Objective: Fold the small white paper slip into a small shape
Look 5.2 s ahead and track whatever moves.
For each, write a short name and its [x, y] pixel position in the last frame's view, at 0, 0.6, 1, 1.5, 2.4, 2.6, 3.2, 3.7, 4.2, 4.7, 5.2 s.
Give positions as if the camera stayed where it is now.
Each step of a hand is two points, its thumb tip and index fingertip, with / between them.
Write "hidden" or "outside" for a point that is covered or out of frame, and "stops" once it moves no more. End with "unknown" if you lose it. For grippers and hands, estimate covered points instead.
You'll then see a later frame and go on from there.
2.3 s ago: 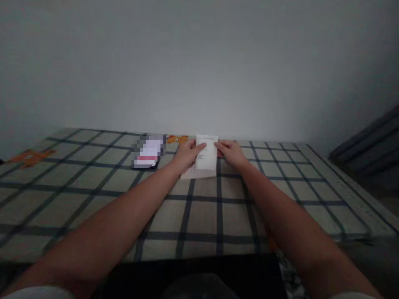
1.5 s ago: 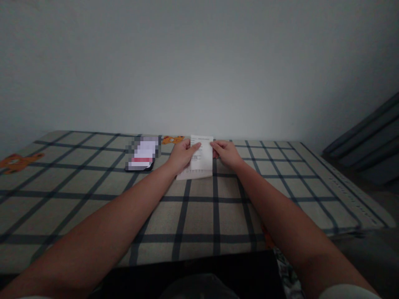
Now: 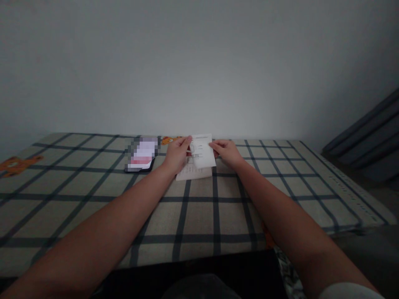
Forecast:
small white printed paper slip: [203, 151] [202, 145] [205, 144] [203, 138] [203, 136] [207, 134] [204, 141] [205, 146] [203, 150] [202, 150] [205, 148]
left hand: [193, 135]/[194, 142] [198, 141]/[198, 146] [201, 143]/[201, 149] [202, 145]/[201, 148] [201, 145]/[200, 149] [203, 148]/[203, 149] [200, 144]/[201, 144] [198, 145]/[198, 146] [196, 143]/[195, 144] [194, 140]/[195, 135] [199, 144]/[200, 146]
right hand: [209, 144]/[209, 149] [210, 143]/[209, 148] [213, 140]/[211, 144] [211, 142]/[211, 147] [212, 142]/[211, 144] [215, 139]/[214, 142] [212, 143]/[213, 145] [211, 145]/[211, 146] [209, 147]/[211, 149] [209, 149]/[211, 151] [211, 145]/[212, 147]

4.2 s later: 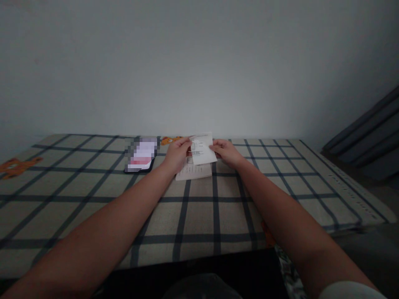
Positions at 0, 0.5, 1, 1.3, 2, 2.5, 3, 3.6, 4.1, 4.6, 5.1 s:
small white printed paper slip: [203, 149] [202, 150] [204, 148] [206, 150] [206, 145] [208, 143] [208, 143] [207, 142] [208, 140] [207, 144] [204, 146]
left hand: [195, 142]/[195, 144] [193, 140]/[194, 135] [199, 143]/[200, 146] [198, 148]/[201, 145] [201, 149]/[203, 146] [200, 152]/[204, 143] [201, 151]/[203, 145] [201, 151]/[204, 144] [202, 152]/[204, 144] [202, 147]/[203, 145] [198, 143]/[200, 143]
right hand: [209, 147]/[210, 149] [209, 149]/[210, 151] [210, 145]/[211, 147] [211, 144]/[213, 147] [213, 143]/[213, 145] [214, 141]/[215, 143] [214, 141]/[214, 142] [214, 140]/[216, 142] [214, 139]/[217, 142] [213, 141]/[215, 143] [210, 144]/[209, 144]

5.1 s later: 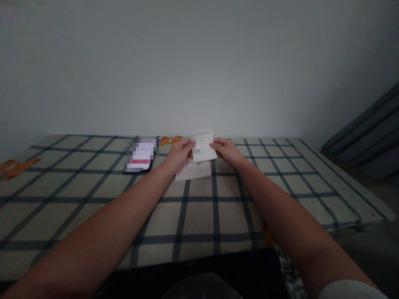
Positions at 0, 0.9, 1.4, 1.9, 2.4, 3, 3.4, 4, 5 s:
left hand: [198, 143]/[199, 143] [202, 145]/[203, 143] [201, 147]/[201, 147] [204, 152]/[203, 152] [204, 150]/[204, 150] [203, 148]/[202, 146] [204, 152]/[205, 148] [204, 153]/[205, 149] [202, 147]/[200, 147]
right hand: [210, 144]/[208, 144] [210, 142]/[213, 147] [210, 142]/[212, 145] [212, 141]/[212, 144] [211, 141]/[212, 144] [208, 145]/[208, 147] [208, 144]/[212, 148] [208, 145]/[211, 149] [205, 150]/[206, 153]

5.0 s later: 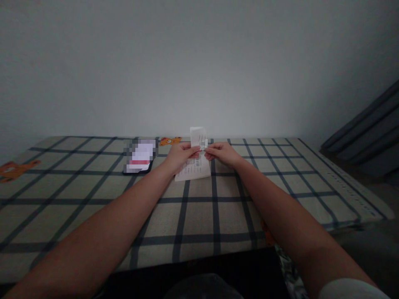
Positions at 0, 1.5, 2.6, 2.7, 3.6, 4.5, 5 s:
small white printed paper slip: [199, 140] [195, 141] [201, 148] [202, 149] [201, 153] [204, 144] [205, 142]
right hand: [204, 150]/[206, 153] [207, 145]/[208, 150] [207, 146]/[209, 151] [206, 146]/[210, 151] [208, 143]/[211, 152] [209, 144]/[210, 146] [209, 145]/[212, 145]

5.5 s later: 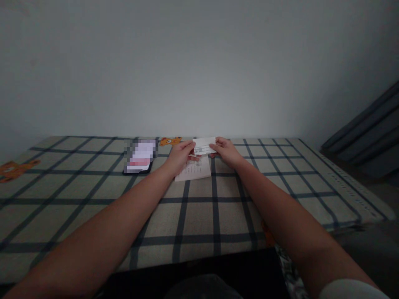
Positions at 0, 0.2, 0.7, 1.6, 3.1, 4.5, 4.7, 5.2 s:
small white printed paper slip: [204, 146] [205, 147] [206, 145] [205, 145] [203, 144] [197, 140] [197, 138] [202, 142]
left hand: [198, 143]/[200, 145] [198, 144]/[201, 144] [200, 148]/[202, 146] [194, 145]/[200, 140] [196, 146]/[199, 141] [195, 144]/[195, 137] [196, 143]/[196, 137] [202, 148]/[202, 142]
right hand: [208, 145]/[210, 145] [207, 146]/[209, 145] [209, 144]/[212, 142] [212, 147]/[211, 145] [209, 145]/[209, 146] [204, 156]/[203, 151] [203, 155]/[204, 152] [206, 146]/[208, 148]

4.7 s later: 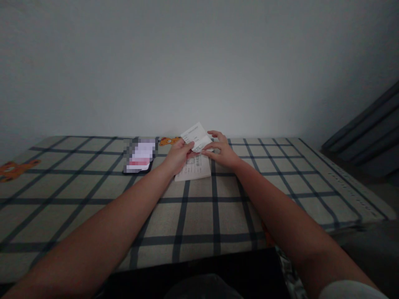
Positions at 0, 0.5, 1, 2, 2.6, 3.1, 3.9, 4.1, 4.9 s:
small white printed paper slip: [197, 138] [202, 141] [201, 138] [204, 140] [203, 143] [204, 143] [204, 143] [204, 144] [196, 136]
left hand: [196, 143]/[196, 137] [202, 148]/[202, 142] [204, 149]/[204, 147] [201, 146]/[202, 150] [202, 148]/[201, 151] [202, 149]/[203, 151] [203, 150]/[203, 152] [203, 150]/[204, 152] [198, 145]/[199, 149]
right hand: [203, 155]/[204, 152] [206, 145]/[208, 148] [207, 145]/[209, 133] [209, 142]/[208, 145] [208, 143]/[209, 148] [208, 144]/[209, 149] [208, 145]/[208, 149] [208, 144]/[209, 150] [212, 138]/[210, 144]

